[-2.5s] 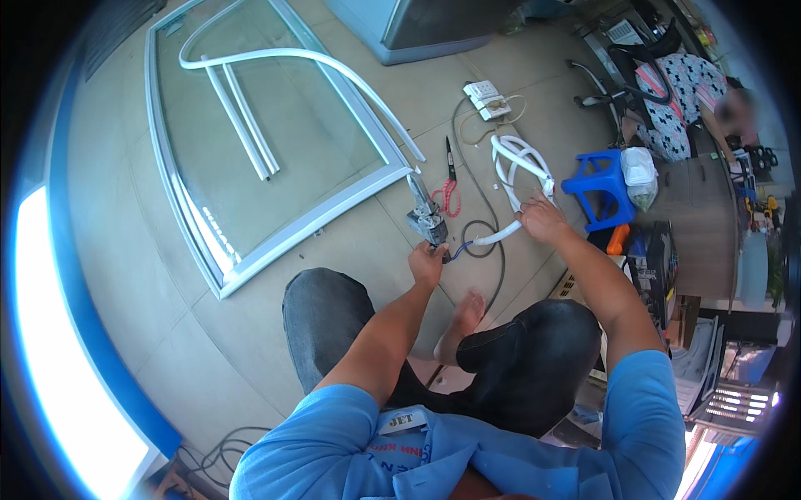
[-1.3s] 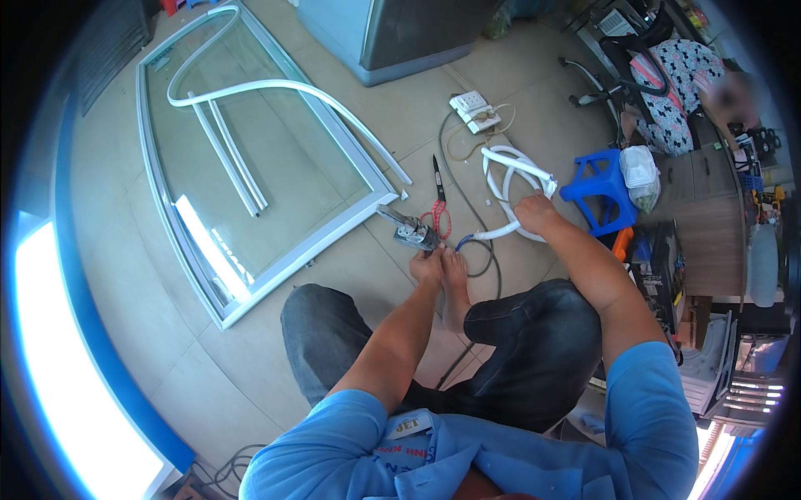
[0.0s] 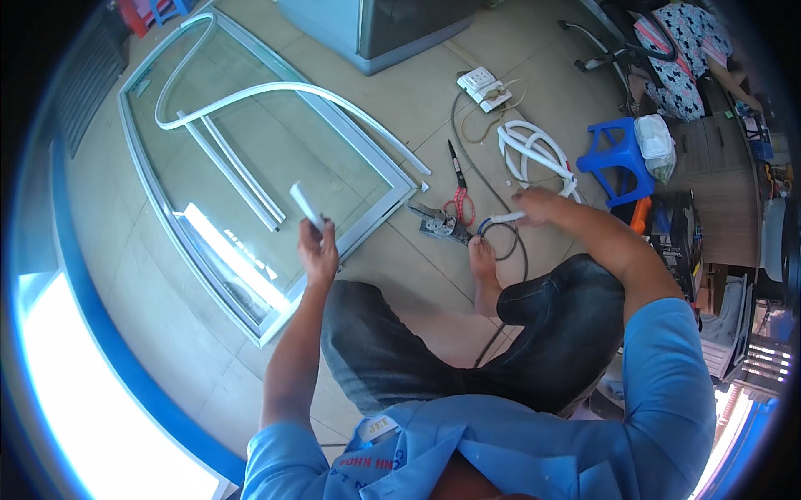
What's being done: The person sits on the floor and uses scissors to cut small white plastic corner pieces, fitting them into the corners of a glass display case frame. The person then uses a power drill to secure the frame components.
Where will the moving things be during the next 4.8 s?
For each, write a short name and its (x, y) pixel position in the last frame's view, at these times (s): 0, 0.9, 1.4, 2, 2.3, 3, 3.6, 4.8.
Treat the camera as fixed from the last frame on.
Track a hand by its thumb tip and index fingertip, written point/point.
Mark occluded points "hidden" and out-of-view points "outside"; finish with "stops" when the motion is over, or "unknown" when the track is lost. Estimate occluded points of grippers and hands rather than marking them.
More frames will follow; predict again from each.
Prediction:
red-handled scissors: (461, 187) (461, 187) (461, 187) (461, 187) (461, 187) (455, 182) (509, 139) (498, 232)
white gasket strip: (309, 209) (331, 286) (347, 265) (363, 261) (359, 267) (350, 263) (334, 280) (333, 285)
left hand: (331, 225)/(325, 222) (340, 282)/(330, 267) (369, 270)/(362, 246) (379, 257)/(373, 253) (382, 265)/(375, 262) (397, 290)/(395, 273) (411, 283)/(403, 267) (416, 277)/(399, 264)
right hand: (519, 225)/(519, 206) (479, 242)/(494, 224) (490, 146)/(502, 130) (448, 222)/(461, 225) (436, 241)/(453, 246) (450, 206)/(454, 204) (512, 146)/(512, 135) (533, 248)/(530, 215)

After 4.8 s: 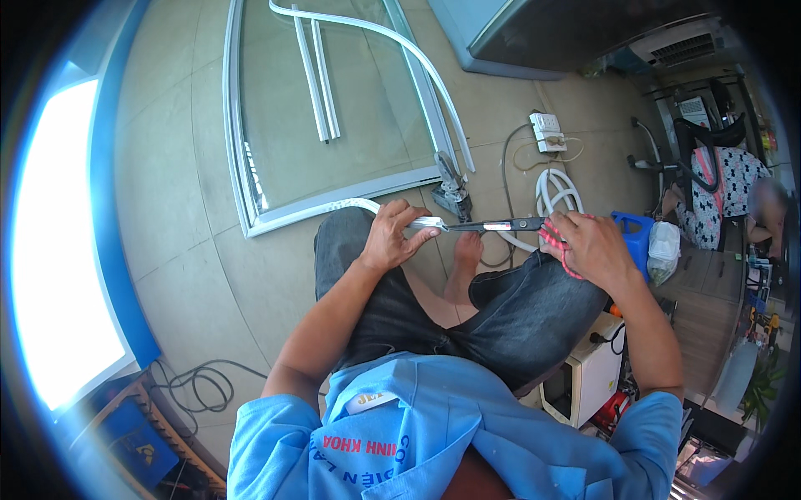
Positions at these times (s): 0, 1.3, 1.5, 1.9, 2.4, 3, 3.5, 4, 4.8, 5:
red-handled scissors: (526, 225) (537, 211) (539, 208) (538, 209) (538, 210) (537, 211) (544, 214) (549, 193) (481, 226) (482, 227)
white gasket strip: (362, 204) (379, 202) (379, 201) (377, 201) (377, 200) (377, 200) (378, 202) (372, 199) (364, 197) (365, 198)
left hand: (437, 234)/(428, 217) (456, 222)/(451, 206) (453, 221)/(449, 205) (451, 221)/(449, 205) (453, 221)/(449, 205) (453, 219)/(448, 201) (455, 224)/(454, 206) (453, 216)/(445, 196) (446, 221)/(436, 199) (447, 221)/(436, 200)
right hand: (549, 249)/(557, 222) (552, 242)/(561, 218) (557, 237)/(563, 206) (555, 238)/(562, 204) (553, 244)/(563, 208) (551, 245)/(564, 217) (559, 246)/(570, 216) (554, 235)/(574, 200) (480, 261)/(510, 239) (480, 262)/(510, 239)

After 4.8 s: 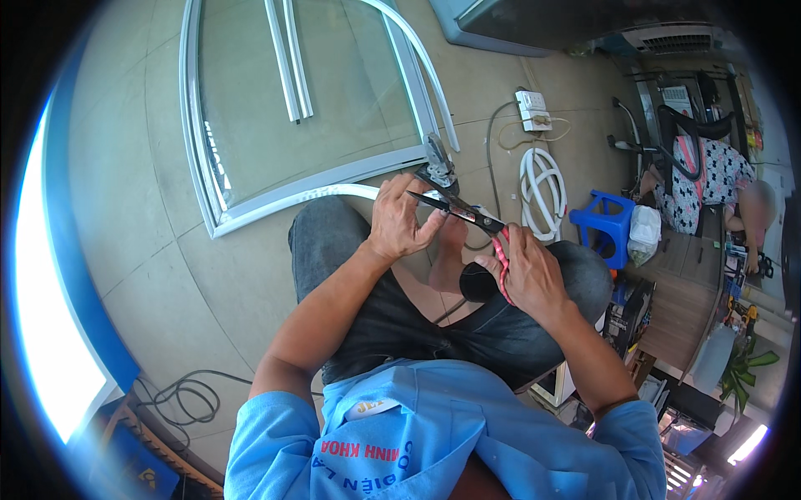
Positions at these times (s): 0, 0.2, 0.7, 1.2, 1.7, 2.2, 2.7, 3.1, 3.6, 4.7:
red-handled scissors: (482, 221) (482, 222) (487, 237) (481, 236) (481, 236) (479, 234) (480, 258) (496, 254) (559, 174) (546, 200)
white gasket strip: (347, 189) (348, 189) (347, 191) (342, 192) (341, 192) (341, 192) (349, 192) (353, 192) (356, 181) (363, 181)
left hand: (441, 214)/(429, 189) (442, 214)/(429, 190) (452, 208)/(431, 200) (454, 213)/(429, 207) (456, 216)/(429, 209) (459, 219)/(430, 211) (450, 232)/(432, 211) (441, 235)/(432, 215) (439, 198)/(447, 176) (440, 202)/(442, 183)
right hand: (480, 260)/(510, 235) (480, 260)/(511, 234) (483, 260)/(500, 258) (482, 262)/(490, 263) (480, 263)/(491, 259) (480, 259)/(490, 260) (470, 270)/(487, 280) (489, 266)/(471, 293) (549, 191)/(566, 194) (567, 227)/(573, 211)

